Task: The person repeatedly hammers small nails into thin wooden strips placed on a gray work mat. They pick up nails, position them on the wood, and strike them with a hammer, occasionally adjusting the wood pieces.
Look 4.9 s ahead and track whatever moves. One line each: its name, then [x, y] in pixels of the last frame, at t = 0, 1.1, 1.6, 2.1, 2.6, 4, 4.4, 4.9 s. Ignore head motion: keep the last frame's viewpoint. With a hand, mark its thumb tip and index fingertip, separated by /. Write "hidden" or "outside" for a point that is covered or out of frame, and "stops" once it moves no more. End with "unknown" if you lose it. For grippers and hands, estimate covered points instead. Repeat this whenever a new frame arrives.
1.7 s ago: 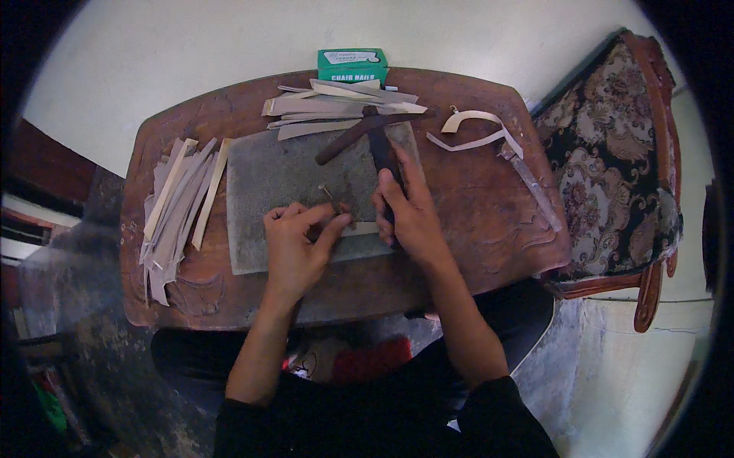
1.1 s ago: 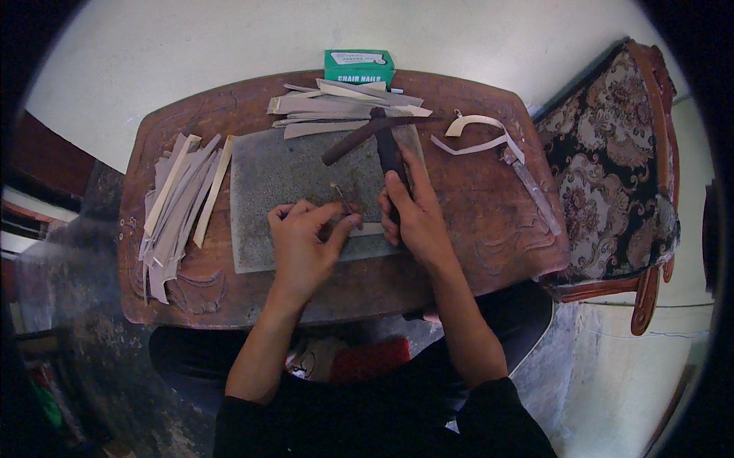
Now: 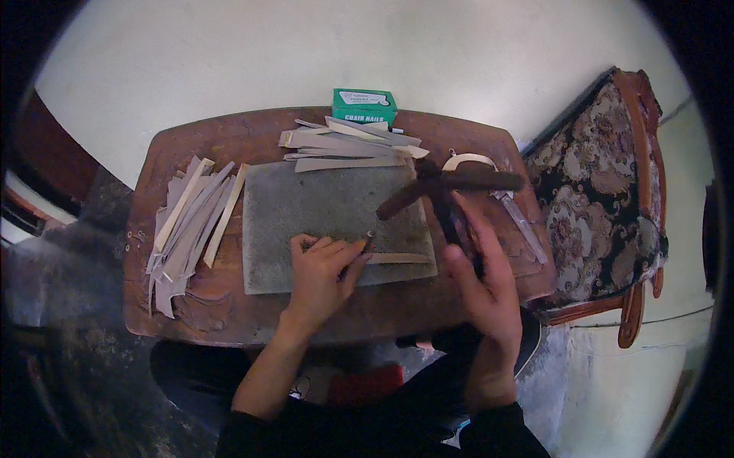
dark T-shaped hammer: [438, 199] [428, 219] [425, 228] [431, 184] [406, 178] [405, 180] [409, 182] [439, 217]
thin metal punch: [368, 243] [371, 243] [367, 248] [366, 241] [350, 235] [370, 239] [370, 241] [375, 242]
right hand: [446, 247]/[453, 198] [436, 266]/[451, 215] [438, 273]/[452, 223] [427, 226]/[433, 189] [404, 209]/[411, 182] [403, 210]/[410, 181] [412, 213]/[418, 185] [448, 266]/[459, 210]

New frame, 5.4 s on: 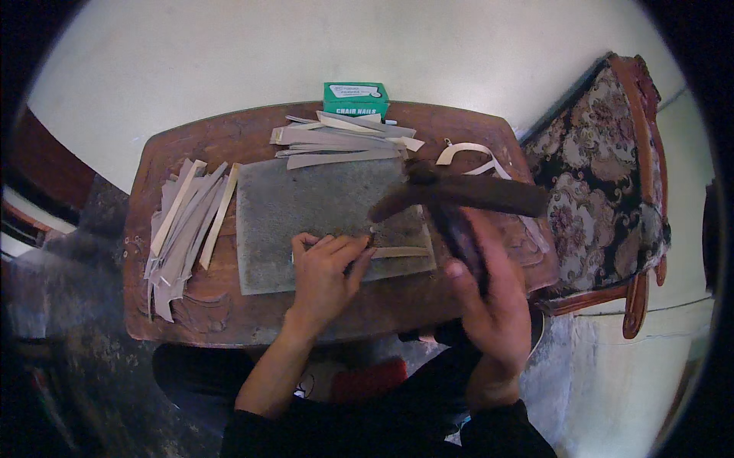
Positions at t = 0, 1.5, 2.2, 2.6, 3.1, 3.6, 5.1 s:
dark T-shaped hammer: [443, 211] [404, 169] [401, 169] [399, 169] [405, 171] [437, 212] [428, 174]
thin metal punch: [372, 238] [348, 231] [358, 236] [364, 237] [374, 236] [379, 239] [371, 239]
right hand: [441, 266]/[453, 208] [399, 203]/[407, 174] [396, 202]/[405, 173] [397, 202]/[404, 172] [406, 201]/[412, 174] [454, 265]/[461, 201] [429, 222]/[436, 175]

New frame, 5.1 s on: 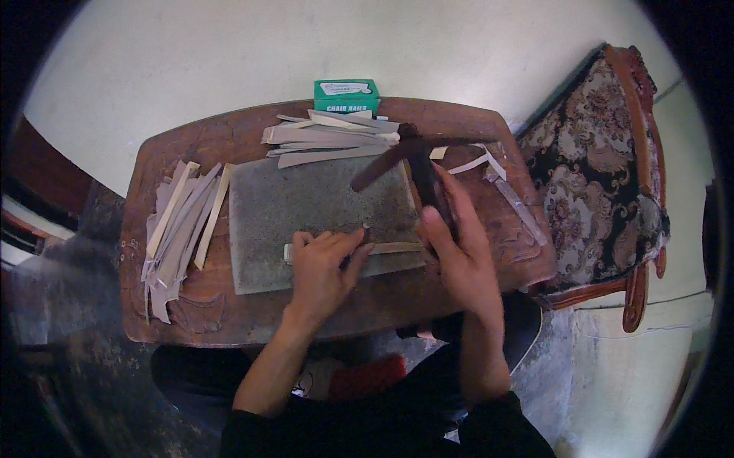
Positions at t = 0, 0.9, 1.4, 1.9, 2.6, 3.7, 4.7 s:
dark T-shaped hammer: [421, 168] [403, 163] [402, 164] [400, 165] [446, 195] [432, 215] [405, 164]
thin metal punch: [366, 235] [355, 226] [358, 228] [380, 235] [379, 233] [379, 234] [355, 224]
right hand: [422, 216]/[428, 169] [398, 195]/[409, 166] [397, 194]/[408, 166] [397, 195]/[407, 166] [458, 245]/[467, 183] [447, 265]/[459, 208] [402, 195]/[410, 169]

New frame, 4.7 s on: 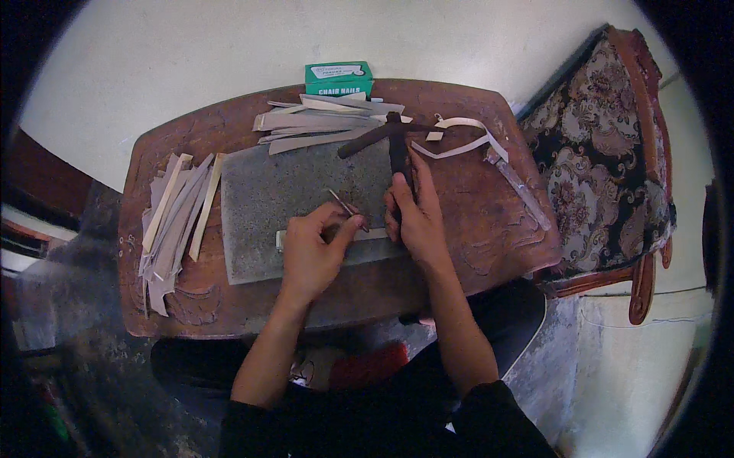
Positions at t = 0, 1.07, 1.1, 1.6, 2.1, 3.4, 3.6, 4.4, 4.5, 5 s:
dark T-shaped hammer: [397, 145] [395, 149] [395, 149] [408, 146] [439, 203] [469, 183] [438, 179] [350, 156] [348, 155] [346, 163]
thin metal punch: [347, 210] [354, 216] [354, 215] [384, 220] [380, 224] [383, 218] [379, 221] [301, 201] [298, 207] [300, 216]
tapered beige strip: [344, 236] [343, 240] [342, 240] [344, 234] [347, 235] [348, 234] [347, 235] [337, 236] [337, 236] [328, 238]
left hand: [361, 221]/[356, 220] [367, 229]/[360, 224] [367, 229]/[360, 224] [379, 235]/[374, 222] [379, 235]/[378, 220] [379, 234]/[374, 222] [378, 234]/[372, 223] [292, 219]/[294, 204] [287, 220]/[288, 206] [287, 235]/[285, 212]
right hand: [395, 178]/[403, 150] [394, 178]/[399, 153] [393, 178]/[398, 153] [407, 177]/[411, 151] [455, 252]/[462, 193] [461, 245]/[475, 179] [450, 232]/[460, 174] [373, 189]/[375, 160] [372, 190]/[373, 160] [366, 244]/[363, 222]

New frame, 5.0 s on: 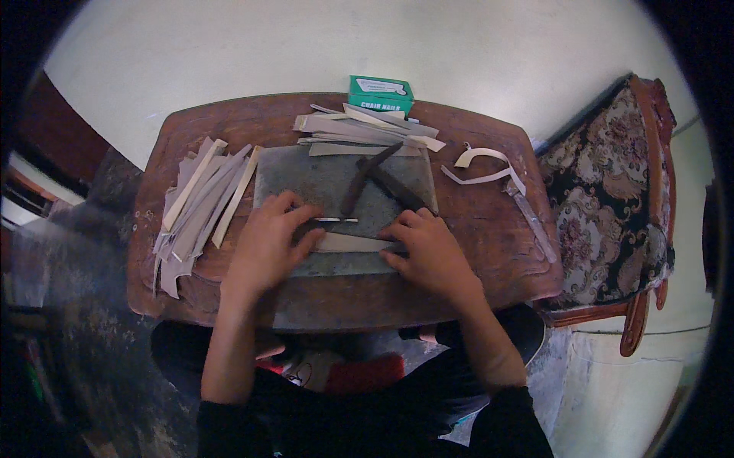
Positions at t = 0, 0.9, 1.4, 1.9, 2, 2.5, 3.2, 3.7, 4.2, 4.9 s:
tapered beige strip: [354, 244] [208, 213] [194, 204] [191, 195] [187, 194] [194, 190] stops
tapered beige strip: hidden hidden hidden hidden hidden hidden hidden hidden [346, 145] [330, 116]
left hand: [317, 236]/[317, 213] [189, 251]/[179, 231] [183, 246]/[172, 233] [176, 247]/[166, 234] [184, 245]/[177, 231] [311, 147]/[314, 133] [321, 131]/[325, 119] [323, 125]/[325, 119] [330, 159]/[333, 143] [309, 117]/[313, 107]
right hand: [388, 255]/[388, 234] [258, 189]/[242, 171] [231, 170]/[218, 164] [273, 185]/[258, 171] [308, 189]/[296, 172] [381, 135]/[379, 129] [373, 138]/[371, 131] [376, 135]/[371, 122] [368, 155]/[368, 142] [354, 143]/[349, 118]

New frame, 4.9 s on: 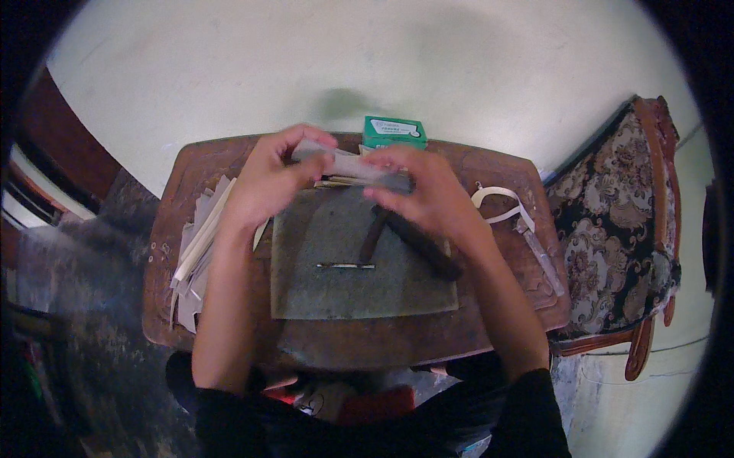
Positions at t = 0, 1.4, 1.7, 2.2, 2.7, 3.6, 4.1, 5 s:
thin metal punch: [345, 266] [371, 275] [337, 247] [316, 238] [317, 247] [324, 246] [332, 245] [337, 250]
tapered beige strip: [350, 165] [366, 271] [364, 266] [371, 273] [367, 274] [369, 274] stops
left hand: [328, 165]/[332, 154] [357, 285]/[365, 269] [331, 267]/[335, 257] [326, 253]/[325, 247] [327, 257]/[327, 251] [331, 260]/[329, 252] [337, 260]/[333, 250] [340, 265]/[337, 249]
right hand: [373, 193]/[368, 167] [380, 281]/[382, 268] [379, 279]/[378, 260] [391, 288]/[384, 271] [381, 285]/[372, 274] [381, 285]/[373, 274] [421, 247]/[431, 227] [405, 272]/[414, 228]

